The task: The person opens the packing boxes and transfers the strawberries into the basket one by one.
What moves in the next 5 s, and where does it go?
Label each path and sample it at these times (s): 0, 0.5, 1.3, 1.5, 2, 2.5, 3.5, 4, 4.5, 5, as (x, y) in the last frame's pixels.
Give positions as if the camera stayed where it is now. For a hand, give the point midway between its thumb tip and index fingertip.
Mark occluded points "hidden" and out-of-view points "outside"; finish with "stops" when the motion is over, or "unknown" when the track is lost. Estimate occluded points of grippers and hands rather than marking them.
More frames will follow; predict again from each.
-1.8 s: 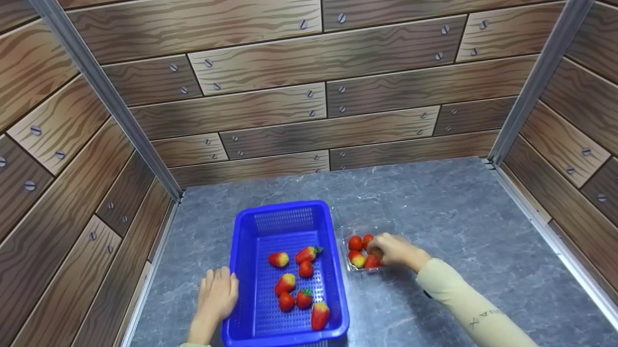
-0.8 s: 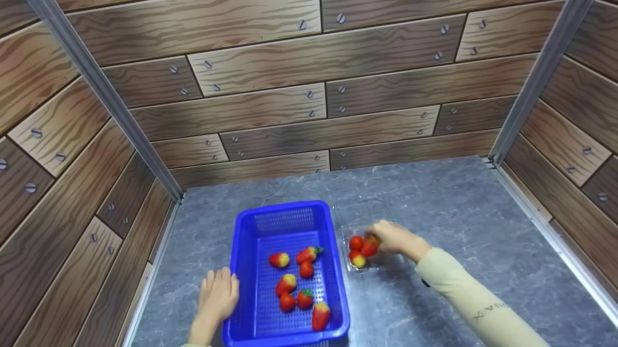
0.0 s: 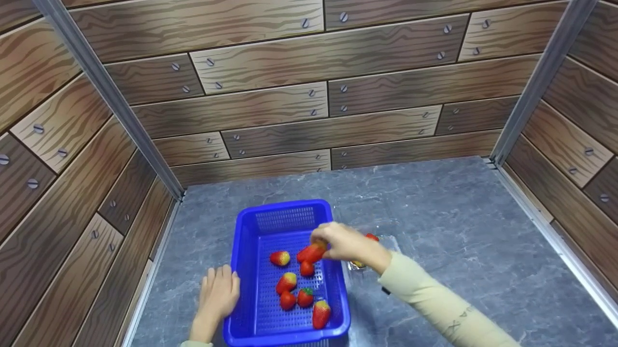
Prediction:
large red strawberry with yellow top: (315, 252) (299, 286) (295, 319) stops
small round red strawberry: (372, 238) (372, 238) (372, 238) (372, 238) (372, 238) (372, 238) (372, 238) (372, 245) (376, 250) (374, 243)
right hand: (328, 254) (314, 285) (309, 315) (309, 316) (309, 313) (314, 282) (364, 238) (383, 245) (385, 253) (384, 247)

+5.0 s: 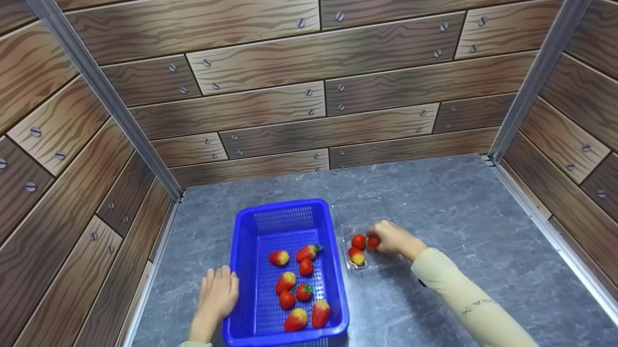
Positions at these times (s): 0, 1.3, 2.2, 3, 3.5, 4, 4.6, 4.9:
small round red strawberry: (373, 242) (321, 232) (270, 261) (258, 299) stops
right hand: (383, 245) (328, 237) (281, 266) (271, 301) (269, 304) (269, 305) (269, 294) (272, 285)

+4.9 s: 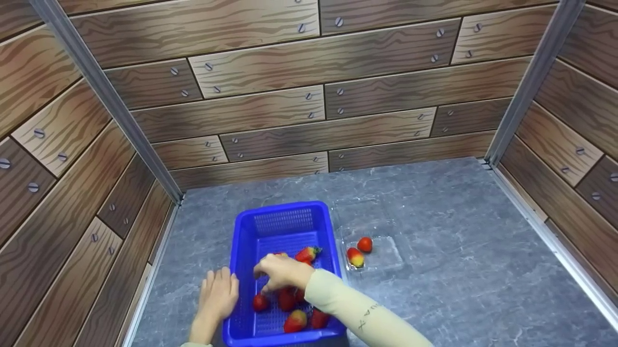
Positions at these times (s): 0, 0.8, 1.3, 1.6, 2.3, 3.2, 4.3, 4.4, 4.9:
right hand: (271, 287) (288, 254) (309, 239) (325, 229) (359, 231) (375, 251) stops

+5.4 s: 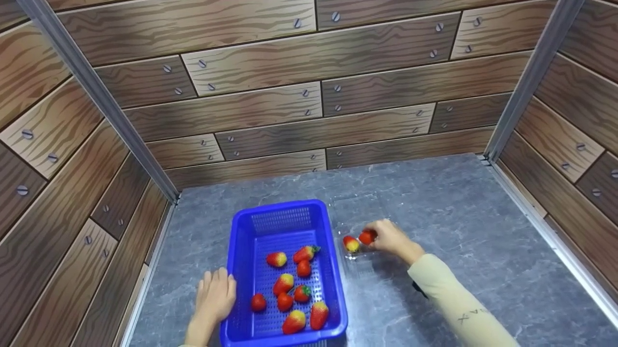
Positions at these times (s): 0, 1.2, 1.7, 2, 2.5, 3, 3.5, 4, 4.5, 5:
small round red strawberry: (367, 237) (347, 218) (330, 217) (319, 218) (309, 226) (304, 243) (306, 264) (309, 278) stops
right hand: (375, 242) (355, 225) (338, 223) (328, 223) (317, 231) (313, 247) (319, 268) (322, 276) stops

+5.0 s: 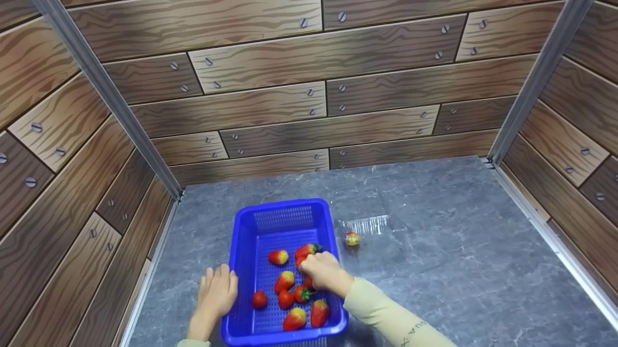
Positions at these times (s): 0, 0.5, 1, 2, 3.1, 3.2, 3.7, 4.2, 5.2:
red and yellow strawberry: (351, 239) (351, 239) (351, 239) (352, 244) (355, 238) (355, 234) (348, 218) (329, 208) (278, 237)
right hand: (323, 277) (317, 261) (344, 220) (359, 250) (363, 246) (362, 242) (359, 226) (338, 216) (290, 244)

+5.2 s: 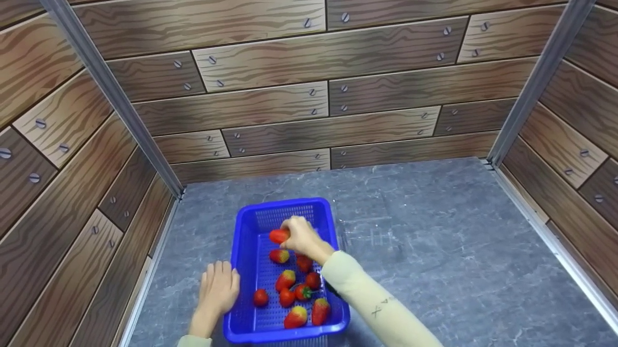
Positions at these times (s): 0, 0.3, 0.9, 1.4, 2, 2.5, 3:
red and yellow strawberry: (280, 235) (271, 248) (261, 272) (266, 277) stops
right hand: (291, 243) (283, 254) (275, 276) (279, 279) (273, 276) (277, 260) (293, 236)

